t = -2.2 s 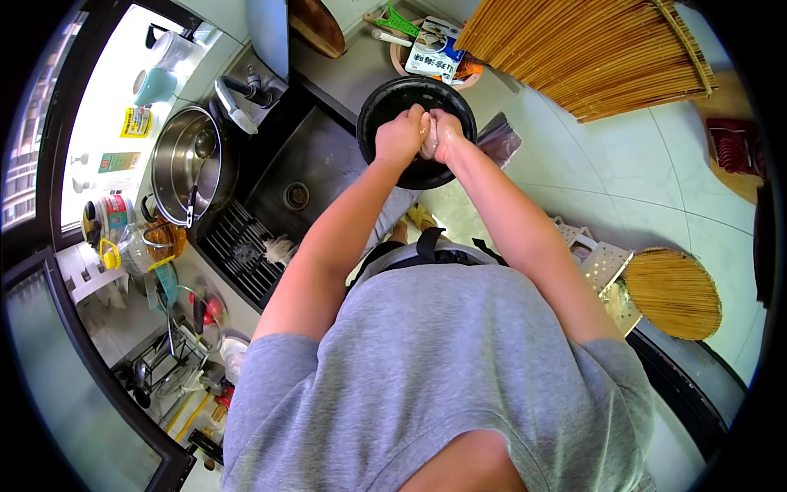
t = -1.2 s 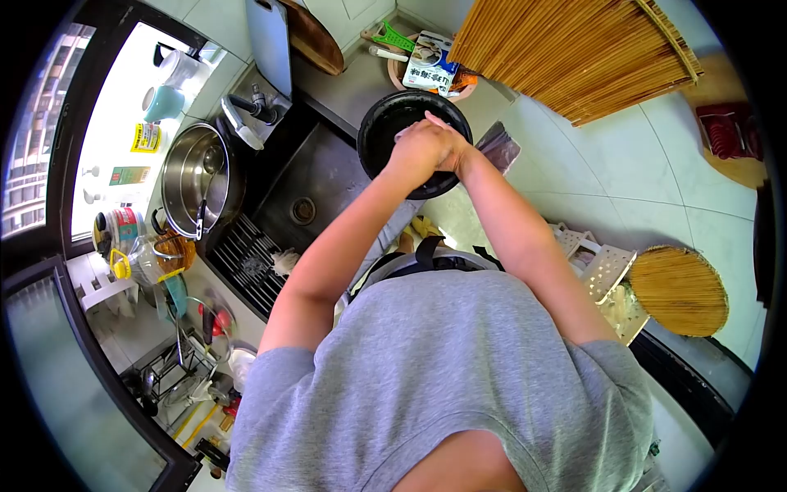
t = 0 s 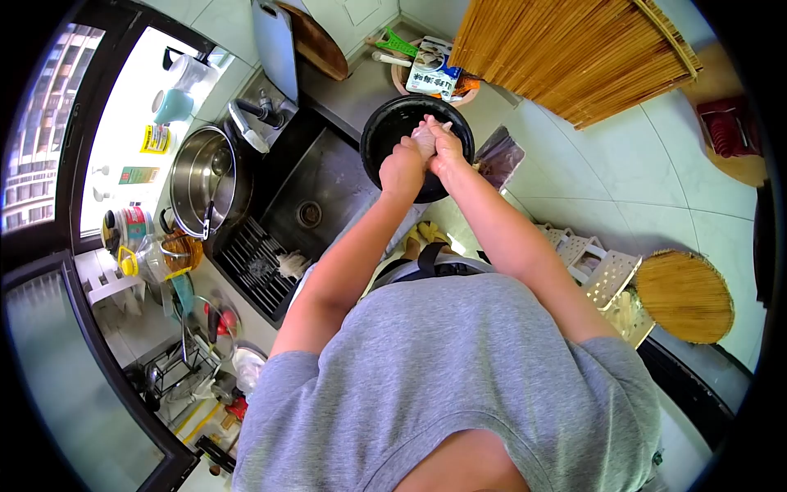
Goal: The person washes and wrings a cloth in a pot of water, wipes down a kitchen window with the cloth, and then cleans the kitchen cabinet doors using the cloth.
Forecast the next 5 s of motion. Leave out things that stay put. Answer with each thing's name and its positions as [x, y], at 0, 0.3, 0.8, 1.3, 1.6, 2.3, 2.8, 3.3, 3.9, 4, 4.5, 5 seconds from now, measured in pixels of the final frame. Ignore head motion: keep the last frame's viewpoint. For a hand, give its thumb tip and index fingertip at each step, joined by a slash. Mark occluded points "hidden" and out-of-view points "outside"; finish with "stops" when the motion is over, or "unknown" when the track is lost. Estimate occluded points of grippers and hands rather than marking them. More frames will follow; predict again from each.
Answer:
pink cloth: [424, 140] [424, 146] [424, 148] [429, 142] [423, 143] [421, 148] [409, 144] [403, 133] [421, 198] [426, 191] [297, 258] [274, 327]
left hand: [416, 163]/[406, 146] [429, 164]/[419, 160] [435, 169]/[421, 169] [430, 176]/[413, 145] [424, 154]/[410, 153] [434, 176]/[419, 172] [421, 173]/[409, 161] [400, 149]/[391, 130] [406, 105]/[444, 82] [392, 119]/[422, 95] [305, 242]/[306, 223] [268, 327]/[269, 307]
right hand: [429, 117]/[425, 120] [433, 107]/[426, 125] [414, 111]/[423, 129] [434, 113]/[426, 122] [429, 102]/[424, 121] [419, 108]/[435, 127] [423, 90]/[410, 80] [436, 135]/[407, 140] [409, 145]/[375, 150] [414, 135]/[379, 140] [275, 226]/[254, 207] [302, 307]/[286, 301]

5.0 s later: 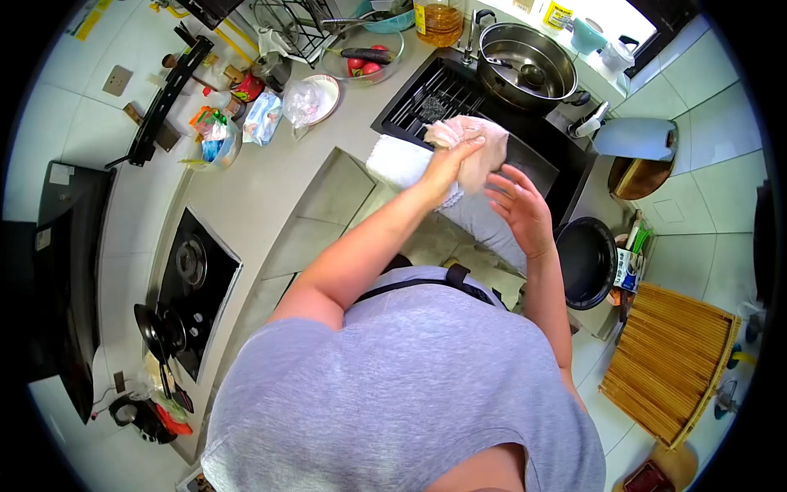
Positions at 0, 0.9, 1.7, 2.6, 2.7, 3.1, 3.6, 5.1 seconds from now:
pink cloth: [471, 145] [313, 168] [277, 140] [285, 144] [308, 183] [308, 171] [312, 159] [323, 149]
left hand: [480, 141]/[489, 142] [301, 145]/[321, 147] [239, 94]/[271, 99] [248, 87]/[289, 85] [277, 117]/[313, 127] [278, 134]/[323, 156] [285, 130]/[309, 133] [260, 136]/[246, 109]
right hand: [525, 187]/[508, 163] [329, 169]/[331, 165] [337, 175]/[345, 144] [324, 158]/[314, 158] [325, 167]/[317, 165] [310, 157]/[312, 138] [322, 158]/[327, 139] [397, 134]/[389, 102]

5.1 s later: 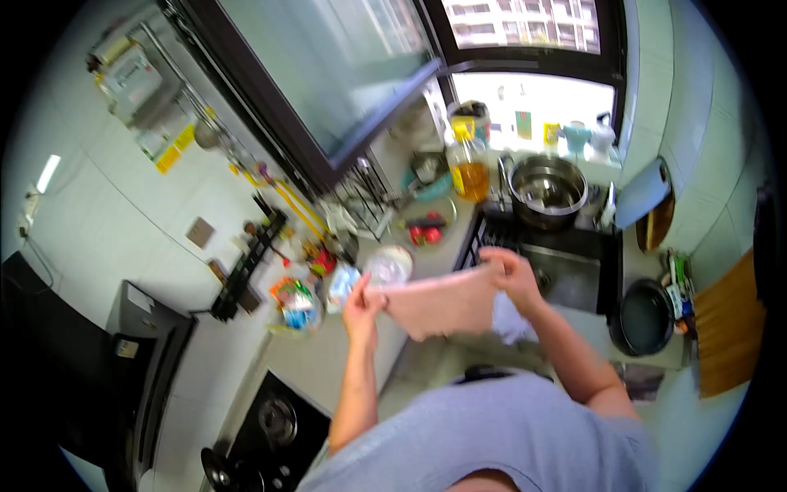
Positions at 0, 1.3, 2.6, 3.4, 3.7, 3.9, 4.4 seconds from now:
pink cloth: [443, 303] [440, 286] [454, 320] [421, 166] [318, 110] [348, 66] [374, 42]
left hand: [383, 299]/[366, 277] [436, 278]/[434, 270] [436, 329]/[435, 317] [317, 220]/[282, 203] [309, 150]/[266, 152] [307, 150]/[272, 154] [309, 149]/[275, 152]
right hand: [495, 279]/[485, 257] [473, 297]/[471, 258] [471, 316]/[467, 305] [434, 162]/[419, 154] [325, 124]/[332, 91] [355, 67]/[352, 50] [370, 46]/[384, 29]

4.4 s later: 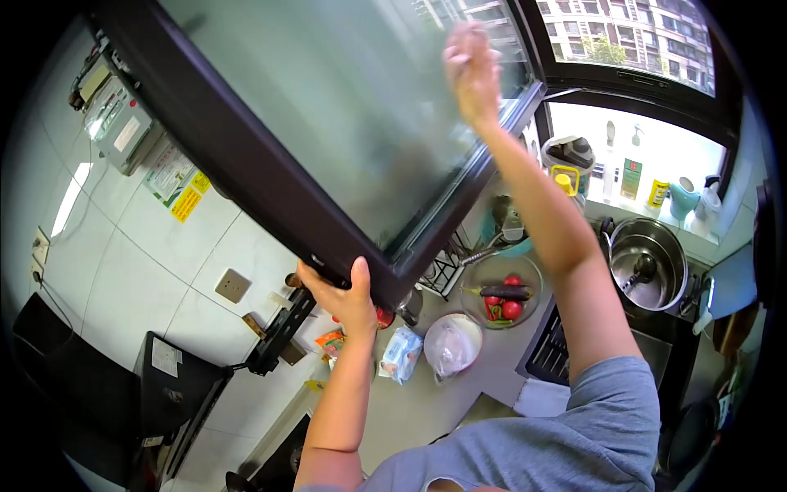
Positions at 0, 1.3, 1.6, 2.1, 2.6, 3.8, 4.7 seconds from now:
pink cloth: [465, 55] [108, 58] [222, 200] [103, 24] [501, 19] [520, 58] [509, 102]

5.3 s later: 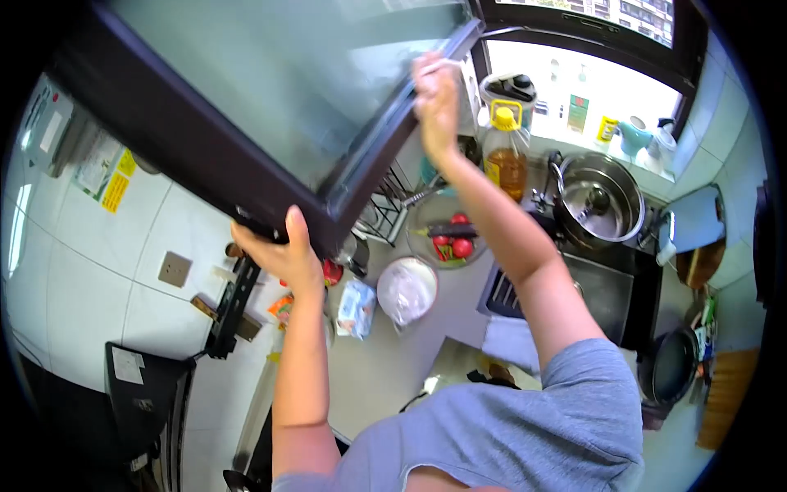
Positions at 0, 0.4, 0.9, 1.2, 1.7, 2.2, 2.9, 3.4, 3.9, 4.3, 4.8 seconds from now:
pink cloth: [430, 76] [375, 149] [323, 277] [308, 414] [398, 469] [562, 437] [665, 392] [667, 359] [656, 365] [676, 368] [668, 374]
left hand: [297, 206]/[239, 206] [284, 244]/[255, 232] [324, 397]/[326, 394] [348, 424]/[352, 420] [369, 458]/[385, 447] [538, 427]/[543, 422] [673, 371]/[672, 368] [672, 347]/[665, 342] [661, 354]/[659, 346] [685, 363]/[680, 360] [686, 356]/[676, 359]
right hand: [422, 99]/[438, 71] [371, 174]/[370, 145] [331, 293]/[326, 258] [328, 413]/[293, 392] [421, 443]/[386, 446] [590, 428]/[569, 426] [669, 404]/[674, 394] [676, 362]/[677, 363] [661, 365]/[659, 366] [684, 355]/[673, 345] [680, 357]/[672, 356]

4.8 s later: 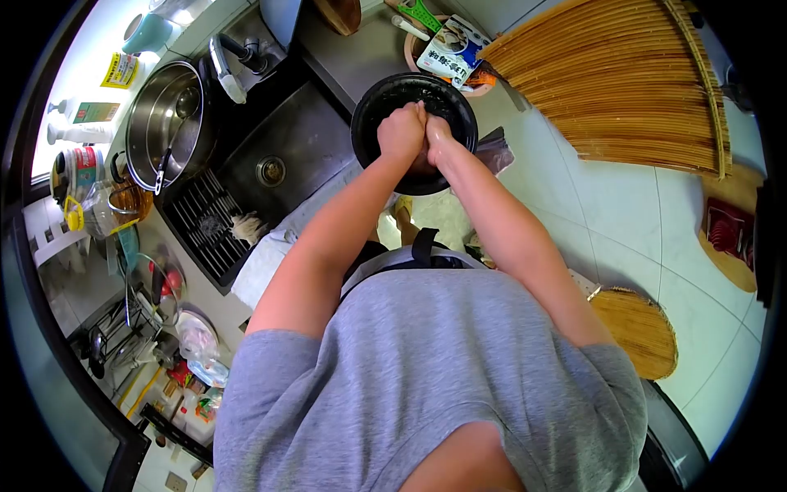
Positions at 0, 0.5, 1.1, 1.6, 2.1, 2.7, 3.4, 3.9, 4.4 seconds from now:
pink cloth: [422, 143] [411, 135] [411, 144] [417, 141] [414, 139] [418, 126] [396, 135] [411, 155] [416, 129]
left hand: [424, 105]/[416, 119] [401, 121]/[392, 130] [435, 129]/[414, 135] [411, 121]/[425, 133] [411, 127]/[418, 148] [425, 156]/[417, 151] [395, 122]/[409, 142] [424, 153]/[425, 162] [406, 133]/[408, 117]
right hand: [422, 109]/[409, 118] [422, 132]/[431, 110] [434, 109]/[422, 116] [431, 109]/[406, 115] [432, 97]/[416, 98] [413, 92]/[414, 102] [420, 146]/[412, 108] [420, 139]/[404, 124] [417, 135]/[418, 128]

